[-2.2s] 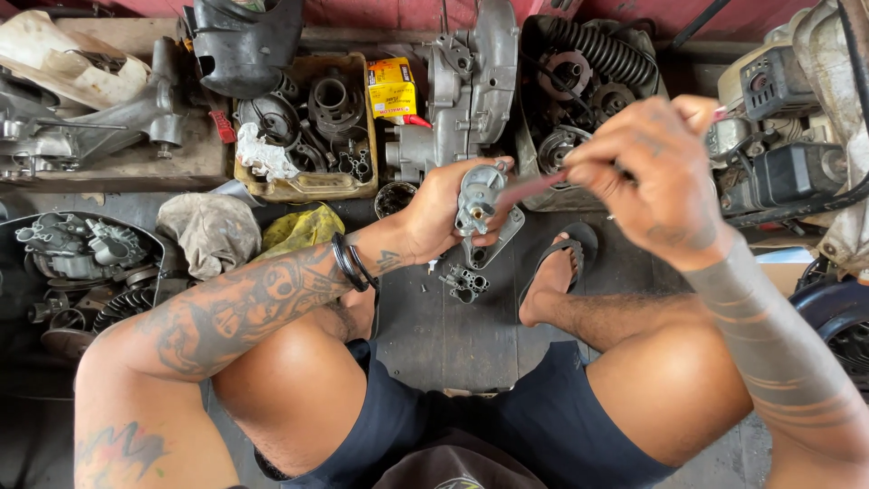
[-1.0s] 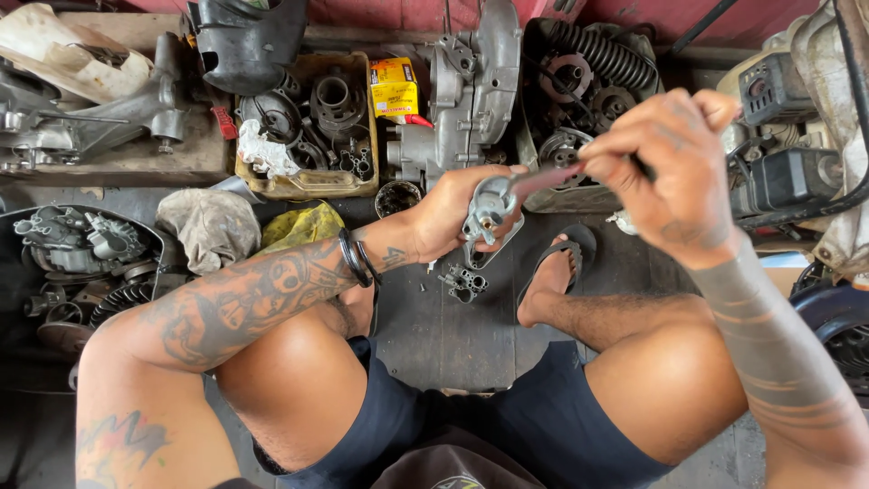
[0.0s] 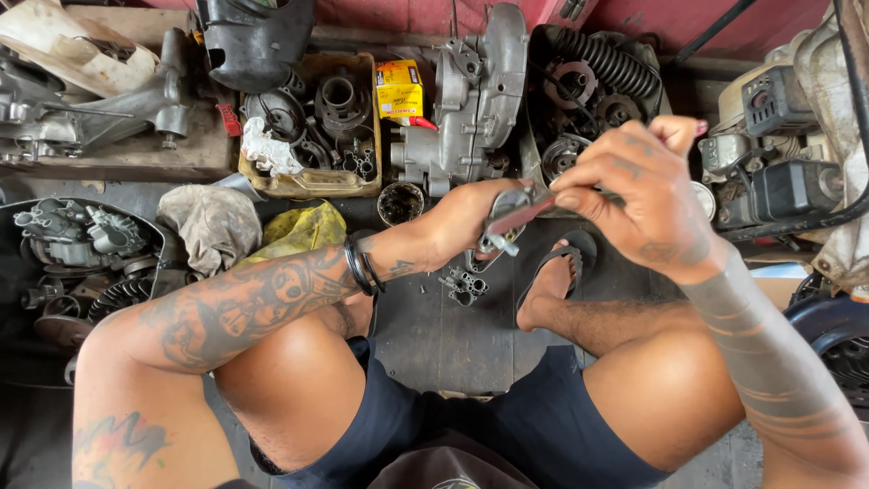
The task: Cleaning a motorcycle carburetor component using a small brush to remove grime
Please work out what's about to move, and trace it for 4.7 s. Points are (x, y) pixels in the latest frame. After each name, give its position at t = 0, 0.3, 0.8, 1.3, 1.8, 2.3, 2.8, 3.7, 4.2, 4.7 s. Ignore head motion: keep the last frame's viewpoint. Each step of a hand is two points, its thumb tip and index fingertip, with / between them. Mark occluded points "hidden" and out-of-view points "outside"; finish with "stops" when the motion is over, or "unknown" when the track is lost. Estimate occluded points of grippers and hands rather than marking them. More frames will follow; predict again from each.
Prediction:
silver carburetor component: (505, 224) (505, 223) (506, 217) (511, 226) (508, 213) (507, 206) (508, 206) stops
small red-handled brush: (587, 182) (582, 177) (594, 171) (590, 175) (598, 163) (611, 149) (592, 164) (596, 177) (586, 177) (602, 156)
left hand: (515, 206)/(541, 197) (512, 183)/(532, 207) (503, 170)/(520, 202) (519, 171)/(533, 213) (510, 168)/(536, 192) (512, 163)/(525, 198) (510, 162)/(537, 181) (511, 145)/(512, 209) (511, 150)/(520, 216) (511, 145)/(513, 202)
right hand: (561, 186)/(567, 183) (556, 189)/(559, 189) (562, 181)/(566, 176) (567, 179)/(569, 171) (570, 174)/(574, 162) (570, 170)/(581, 156) (561, 181)/(573, 164) (574, 181)/(588, 167) (560, 179)/(576, 169) (578, 167)/(590, 153)

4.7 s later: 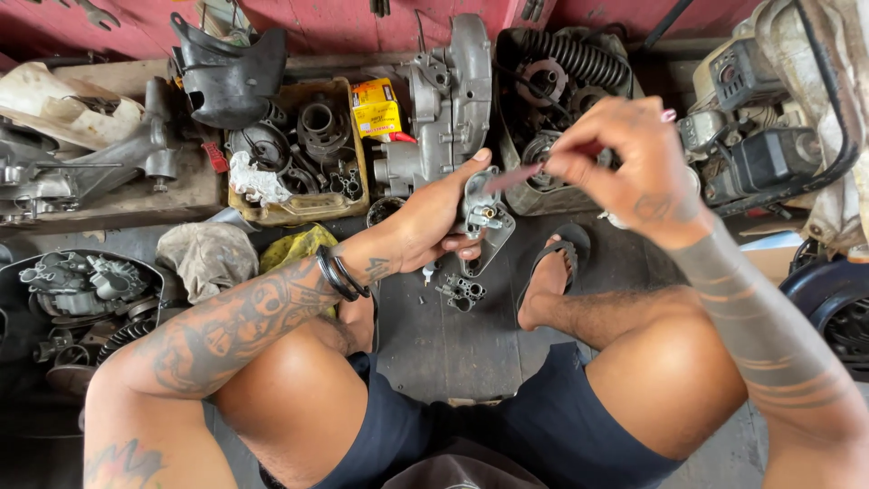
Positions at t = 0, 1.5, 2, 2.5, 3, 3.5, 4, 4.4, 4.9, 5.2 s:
silver carburetor component: (483, 206) (484, 190) (482, 182) (483, 174) (481, 172) (482, 173) (486, 176) (484, 162) (489, 157) (491, 158)
small red-handled brush: (570, 156) (565, 167) (608, 135) (589, 161) (581, 179) (594, 161) (583, 166) (603, 155) (615, 138) (613, 140)
left hand: (483, 154)/(490, 209) (470, 167)/(491, 183) (469, 161)/(485, 190) (469, 156)/(491, 159) (468, 155)/(488, 176) (463, 157)/(486, 177) (469, 158)/(501, 177) (459, 157)/(482, 151) (461, 153)/(497, 137) (464, 151)/(501, 140)
right hand: (549, 169)/(559, 155) (548, 170)/(559, 154) (584, 151)/(597, 137) (567, 177)/(580, 159) (567, 183)/(580, 167) (574, 173)/(590, 160) (561, 182)/(576, 168) (577, 167)/(594, 155) (584, 150)/(607, 142) (584, 154)/(604, 144)

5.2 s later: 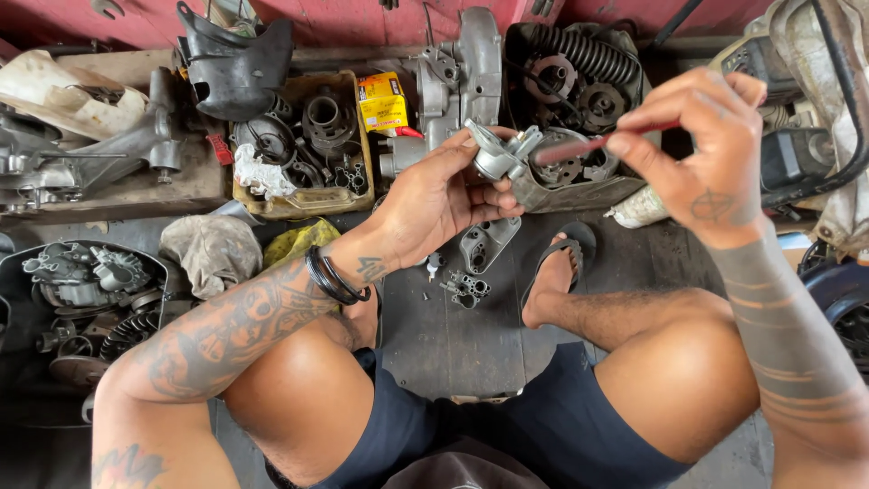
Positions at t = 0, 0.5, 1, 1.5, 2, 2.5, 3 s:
silver carburetor component: (501, 152) (508, 155) (513, 160) (513, 164) (511, 170) (516, 179) (515, 188)
small red-handled brush: (627, 134) (625, 133) (624, 139) (616, 155) (617, 159) (627, 155) (639, 145)
left hand: (473, 145)/(511, 134) (478, 147)/(516, 139) (483, 151)/(522, 146) (481, 152)/(525, 148) (485, 161)/(525, 141) (498, 184)/(526, 144) (500, 217)/(519, 146)
right hand: (598, 149)/(618, 138) (595, 145)/(619, 135) (599, 149)/(619, 137) (595, 157)/(617, 144) (602, 157)/(622, 143) (607, 153)/(626, 143) (614, 154)/(636, 145)

